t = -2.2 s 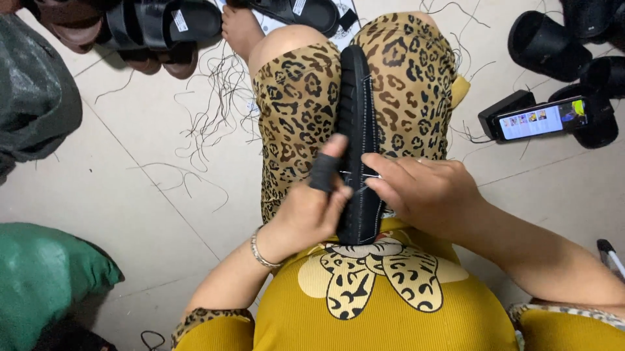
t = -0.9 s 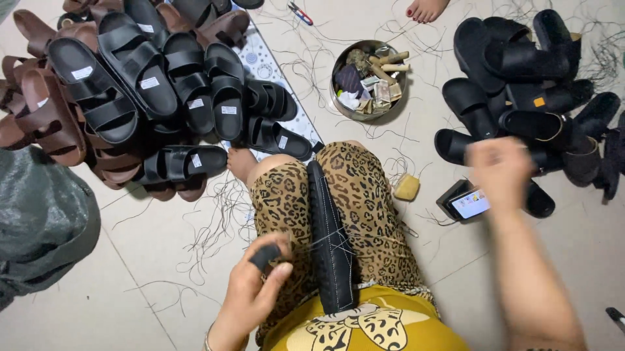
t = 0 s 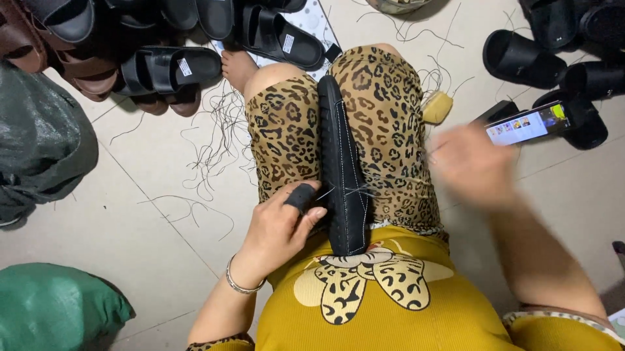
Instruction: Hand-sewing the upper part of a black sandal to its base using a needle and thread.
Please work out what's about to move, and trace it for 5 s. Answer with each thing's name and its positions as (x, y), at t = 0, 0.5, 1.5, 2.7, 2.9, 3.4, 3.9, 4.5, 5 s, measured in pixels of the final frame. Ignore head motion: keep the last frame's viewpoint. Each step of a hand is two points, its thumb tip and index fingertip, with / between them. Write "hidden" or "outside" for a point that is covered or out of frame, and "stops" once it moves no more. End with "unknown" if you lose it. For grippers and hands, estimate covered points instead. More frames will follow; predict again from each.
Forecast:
wooden-handled sewing awl: (447, 176) (413, 206) (388, 184) (368, 181) (361, 187) (419, 187) (398, 199) (588, 96) (404, 196)
sewing thread: (350, 190) (356, 196) (348, 188) (324, 193) (321, 188) (353, 184) (347, 187) (353, 186) (348, 189)
left hand: (320, 211)/(316, 188) (298, 191)/(310, 187) (343, 215)/(330, 139) (298, 207)/(299, 206) (307, 191)/(310, 185) (336, 187)/(331, 193) (348, 209)/(344, 216) (311, 225)/(297, 240) (233, 100)/(248, 84)
right hand: (455, 141)/(447, 137) (392, 206)/(381, 185) (394, 205)/(367, 185) (358, 187)/(349, 159) (352, 189)/(343, 161) (405, 199)/(383, 188) (380, 192)/(367, 201) (552, 83)/(554, 73) (394, 220)/(389, 224)

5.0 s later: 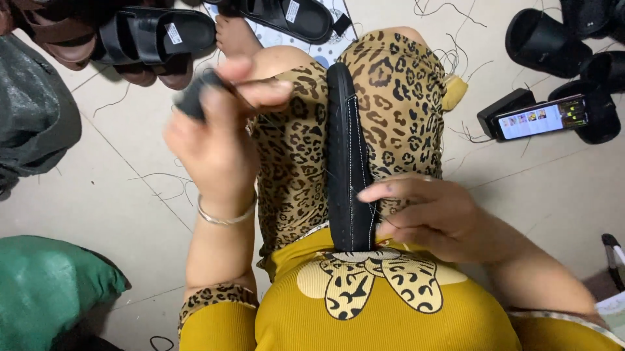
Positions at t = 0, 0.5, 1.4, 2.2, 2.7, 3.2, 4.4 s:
wooden-handled sewing awl: (415, 203) (395, 189) (366, 168) (461, 176) (410, 175) hidden hidden
sewing thread: (353, 195) (355, 165) (326, 174) (354, 174) (344, 170) (350, 166) (338, 185)
left hand: (226, 91)/(243, 72) (202, 111)/(184, 87) (349, 192)/(323, 116) (277, 162)/(263, 145) (362, 201)/(356, 210) (259, 214)/(272, 195) (332, 232)/(316, 240)
right hand: (402, 230)/(396, 232) (456, 148)/(450, 109) (357, 170)/(351, 147) (434, 188)/(426, 189) (373, 179)/(371, 178) (360, 171)/(357, 171) (352, 185)/(346, 179)

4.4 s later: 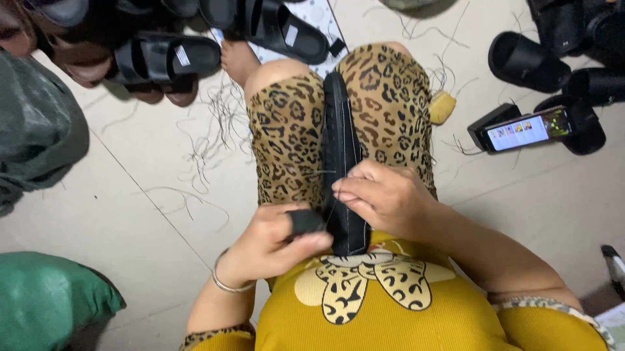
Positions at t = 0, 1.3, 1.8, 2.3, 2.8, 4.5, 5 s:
black sandal with white stitching: (343, 164) (343, 164) (341, 154) (344, 155) (345, 164) (358, 167) (358, 167)
wooden-handled sewing awl: hidden (472, 134) (386, 166) (345, 165) (366, 175) (415, 169) (415, 167)
sewing thread: (330, 185) (347, 162) (328, 160) (328, 160) (334, 173) (370, 170) (366, 170)
left hand: (325, 230)/(311, 240) (182, 88)/(189, 87) (339, 195)/(325, 123) (347, 189)/(327, 122) (324, 182)/(324, 163) unknown
right hand: (345, 189)/(339, 184) (448, 124)/(452, 98) (389, 185)/(362, 167) (360, 164)/(361, 163) (366, 175)/(358, 154) (388, 166)/(391, 185) (388, 163)/(387, 179)

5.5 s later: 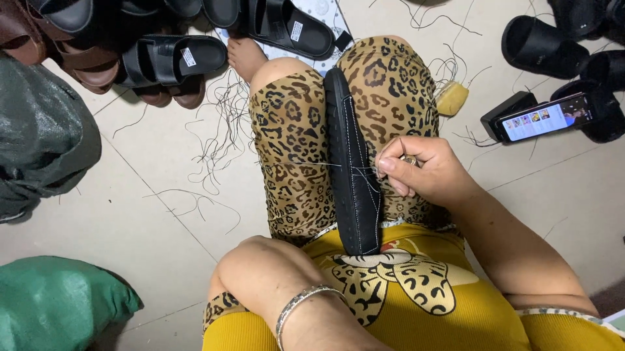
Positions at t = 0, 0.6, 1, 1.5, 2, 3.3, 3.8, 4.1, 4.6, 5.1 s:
black sandal with white stitching: (352, 163) (352, 163) (352, 163) (352, 163) (352, 163) (346, 152) (347, 155) (346, 163) stops
wooden-handled sewing awl: (410, 161) (413, 186) (409, 204) (401, 200) (395, 197) (396, 156) (361, 159) (373, 164) (476, 154) (393, 168)
sewing thread: (355, 169) (360, 176) (361, 181) (349, 170) (364, 182) (344, 161) (336, 164) (331, 166) (357, 166) (344, 165)
right hand: (382, 160)/(379, 175) (377, 204)/(374, 176) (385, 211)/(379, 217) (397, 133)/(394, 140) (387, 207)/(382, 185) (398, 177)/(363, 157) (370, 158)/(376, 150) (364, 170)/(360, 141) (471, 168)/(442, 136) (398, 175)/(392, 170)

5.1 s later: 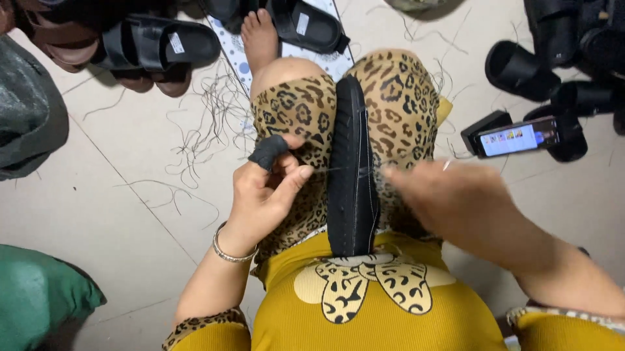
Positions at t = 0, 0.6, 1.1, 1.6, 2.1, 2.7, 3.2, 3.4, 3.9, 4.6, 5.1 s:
black sandal with white stitching: (352, 167) (352, 167) (352, 167) (352, 167) (349, 172) (351, 172) (350, 173) (353, 178) (352, 194) (345, 195) (345, 195)
wooden-handled sewing awl: (398, 175) (402, 180) (405, 184) (496, 129) (411, 168) (401, 171) (356, 167) (365, 166) (366, 182) (408, 195) (407, 206)
sewing thread: (352, 169) (354, 165) (341, 174) (361, 160) (356, 172) (356, 172) (349, 174) (347, 175) (340, 177) (339, 183) (343, 180)
left hand: (307, 165)/(299, 141) (307, 181)/(311, 150) (342, 194)/(311, 199) (223, 147)/(205, 117) (341, 198)/(341, 119) (346, 199)/(345, 123) (349, 195)/(343, 121) (352, 201)/(344, 127) (327, 194)/(335, 177) (211, 165)/(209, 153) (124, 163)/(133, 163)
right hand: (403, 183)/(396, 177) (485, 122)/(490, 100) (414, 195)/(382, 204) (478, 129)/(490, 87) (404, 182)/(385, 156) (403, 188)/(373, 168) (363, 171)/(370, 167) (363, 175)/(361, 154) (372, 185)/(363, 156) (383, 198)/(376, 205) (379, 216)/(371, 221)

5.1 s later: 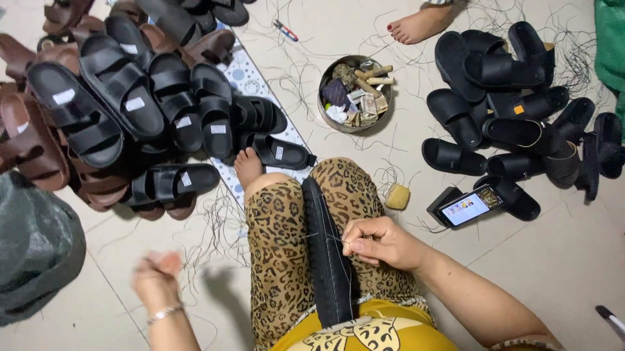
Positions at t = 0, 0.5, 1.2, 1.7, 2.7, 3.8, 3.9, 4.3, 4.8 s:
black sandal with white stitching: (327, 253) (327, 253) (327, 253) (327, 253) (327, 253) (321, 235) (322, 233) (318, 229) (316, 241)
wooden-handled sewing awl: (371, 237) (364, 224) (455, 184) (388, 269) (354, 255) (359, 223) (360, 223) (322, 222) (345, 226)
sewing thread: (327, 237) (318, 219) (330, 229) (330, 257) (314, 216) (323, 227) (323, 227) hidden hidden
left hand: (140, 260)/(148, 259) (40, 222)/(40, 201) (305, 269)/(306, 282) (249, 165)/(254, 146) (216, 139)/(237, 133) (314, 253)/(303, 189) (315, 252)/(305, 190) (316, 244)/(302, 184) (310, 248)/(295, 183)
right hand: (352, 249)/(348, 256) (358, 227)/(351, 212) (434, 177)/(429, 163) (362, 272)/(360, 275) (333, 244)/(331, 248) (359, 230)/(333, 218) (360, 231)/(332, 218) (324, 219)/(327, 210) (395, 207)/(392, 197)

